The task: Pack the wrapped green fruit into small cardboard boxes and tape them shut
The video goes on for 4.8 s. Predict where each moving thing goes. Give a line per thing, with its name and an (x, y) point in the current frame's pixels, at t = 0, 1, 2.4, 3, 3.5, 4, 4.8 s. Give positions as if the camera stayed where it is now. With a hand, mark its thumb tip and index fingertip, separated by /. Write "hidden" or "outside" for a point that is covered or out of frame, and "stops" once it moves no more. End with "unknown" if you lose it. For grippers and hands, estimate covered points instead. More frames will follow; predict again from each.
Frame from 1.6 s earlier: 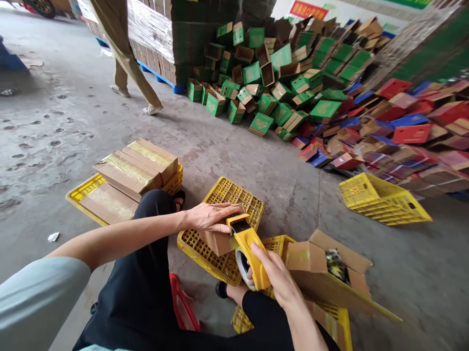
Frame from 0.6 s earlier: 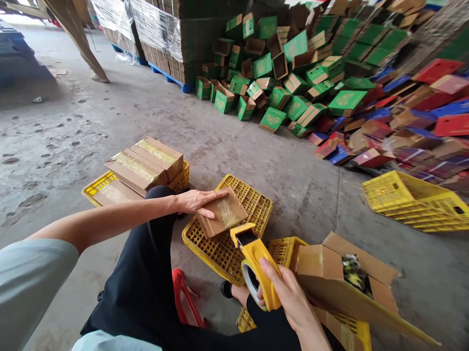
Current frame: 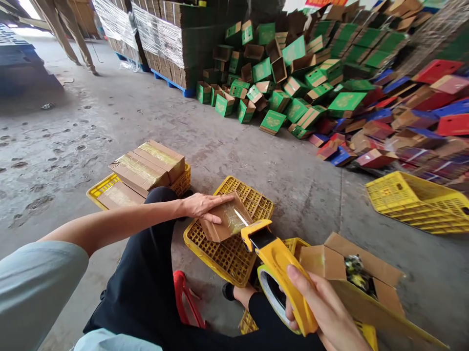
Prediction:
yellow tape dispenser: (278, 276) (268, 284) (252, 273) (247, 273) (249, 268) (236, 245) (241, 253)
small brown cardboard box: (224, 220) (227, 224) (228, 218) (224, 224) (228, 251) (230, 253) (229, 256)
left hand: (220, 223)/(233, 196) (220, 228)/(235, 211) (230, 243)/(248, 217) (230, 198)/(215, 211) (219, 208)/(217, 223) (225, 227)/(231, 216) (222, 245)/(232, 219)
right hand: (283, 262)/(280, 280) (268, 270)/(269, 291) (256, 269)/(252, 282) (248, 268)/(246, 280) (248, 260)/(249, 274) (232, 233)/(234, 248) (238, 244)/(240, 258)

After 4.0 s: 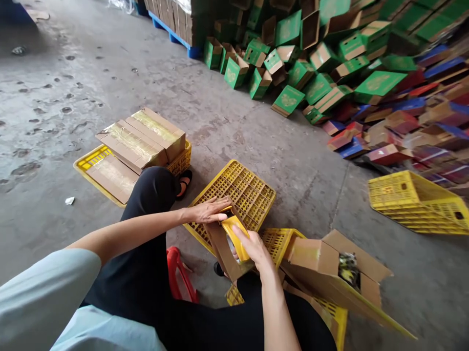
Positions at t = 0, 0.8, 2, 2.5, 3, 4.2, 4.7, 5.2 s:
yellow tape dispenser: (236, 237) (241, 246) (243, 259) (247, 271) (247, 273) (240, 262) (249, 280) (248, 280)
small brown cardboard box: (229, 244) (228, 247) (228, 239) (228, 238) (229, 240) (224, 222) stops
left hand: (227, 218)/(234, 205) (222, 235)/(234, 208) (226, 256)/(239, 229) (221, 254)/(236, 223) (223, 265)/(240, 236) (215, 248)/(235, 226) unknown
right hand: (233, 225)/(233, 239) (239, 237)/(239, 249) (245, 250)/(241, 262) (247, 265)/(246, 277) (247, 262)/(245, 274) (239, 252)/(237, 266) (250, 268)/(244, 279) (249, 270)/(244, 285)

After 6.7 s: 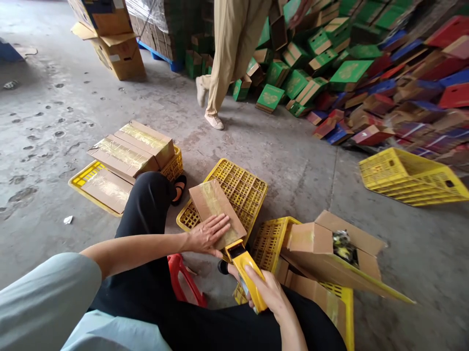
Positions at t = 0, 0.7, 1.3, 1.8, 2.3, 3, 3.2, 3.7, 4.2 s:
yellow tape dispenser: (246, 275) (246, 276) (243, 273) (255, 286) (239, 220) (237, 241) (249, 260) (247, 259) (247, 256)
small brown cardboard box: (218, 214) (219, 216) (216, 215) (216, 220) (220, 235) (214, 238) (217, 240) (221, 248) (222, 246)
left hand: (223, 258)/(231, 224) (213, 195)/(208, 180) (209, 187)/(199, 189) (205, 187)/(197, 197) (215, 201)/(218, 201) (218, 233)/(235, 205) (219, 238)/(239, 212) (218, 267)/(241, 205) (222, 248)/(242, 202)
right hand: (246, 262)/(243, 277) (245, 263)/(243, 280) (242, 263)/(239, 273) (257, 270)/(253, 285) (242, 208)/(244, 231) (239, 234)/(244, 251) (250, 247)/(253, 267) (246, 247)/(248, 265) (250, 247)/(249, 265)

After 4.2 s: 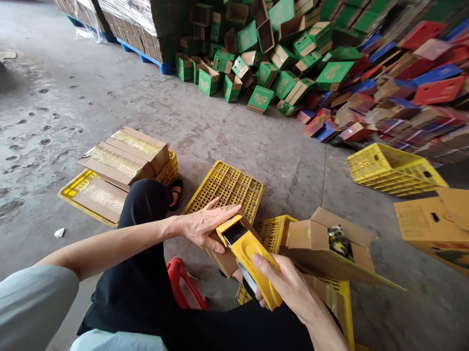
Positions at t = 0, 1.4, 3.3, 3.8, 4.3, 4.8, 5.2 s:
yellow tape dispenser: (249, 260) (255, 272) (275, 297) (262, 286) (276, 305) (256, 287) (254, 281)
small brown cardboard box: (224, 252) (220, 256) (229, 232) (229, 229) (226, 228) (227, 231) (219, 223)
left hand: (223, 253)/(241, 206) (227, 262)/(245, 217) (216, 256)/(240, 219) (216, 264)/(242, 224) (225, 273)/(251, 233) (232, 226)/(233, 195) (211, 194)/(218, 211)
right hand: (252, 252)/(251, 269) (254, 262)/(257, 279) (276, 283)/(274, 306) (262, 275)/(258, 289) (278, 303)/(269, 319) (258, 279)/(252, 289) (255, 274)/(251, 287)

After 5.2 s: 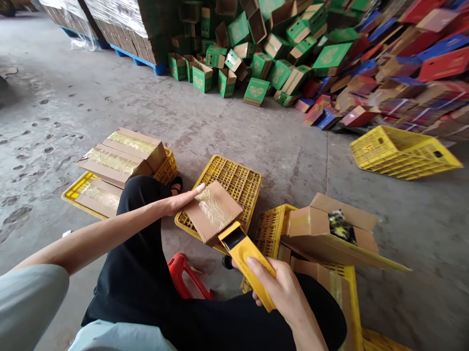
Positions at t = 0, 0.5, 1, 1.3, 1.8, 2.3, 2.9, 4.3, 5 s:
yellow tape dispenser: (248, 263) (220, 216) (219, 209) (217, 209) (225, 223) (226, 222) (235, 235) (238, 244) (240, 249)
small brown cardboard box: (213, 212) (215, 223) (215, 220) (216, 219) (216, 225) (216, 222) stops
left hand: (203, 183)/(213, 201) (201, 177)/(206, 183) (205, 191)/(212, 184) (207, 199)/(210, 180) (208, 209)/(213, 188) (207, 226)/(217, 199) (207, 227)/(217, 199) (218, 247)/(231, 217) (215, 229)/(229, 212)
right hand: (247, 256)/(246, 270) (217, 209)/(220, 223) (212, 198)/(215, 211) (211, 201)/(216, 211) (223, 213)/(228, 226) (223, 212)/(227, 226) (232, 225)/(237, 241) (237, 233)/(242, 251) (240, 237)/(242, 254)

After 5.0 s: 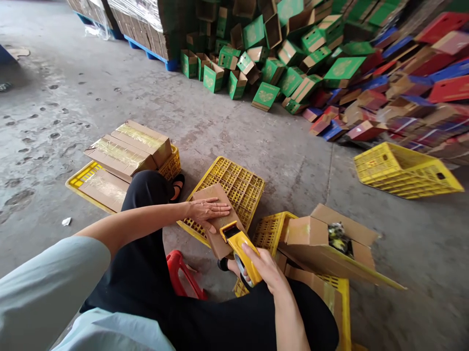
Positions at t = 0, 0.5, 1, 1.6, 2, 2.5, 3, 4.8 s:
yellow tape dispenser: (241, 253) (245, 253) (249, 263) (250, 265) (249, 260) (247, 268) (245, 272) (224, 309)
small brown cardboard box: (219, 220) (221, 222) (222, 222) (222, 221) (225, 217) stops
left hand: (216, 231)/(231, 214) (216, 243)/(233, 221) (215, 237)/(231, 221) (212, 194)/(207, 191) (224, 188)/(224, 183) (221, 251)/(239, 231) (221, 253)/(238, 229) (217, 243)/(235, 244)
right hand: (242, 241)/(243, 258) (244, 241)/(244, 257) (249, 252)/(244, 265) (249, 251)/(248, 274) (249, 247)/(245, 264) (248, 255)/(243, 270) (247, 259)/(243, 275) (227, 301)/(216, 314)

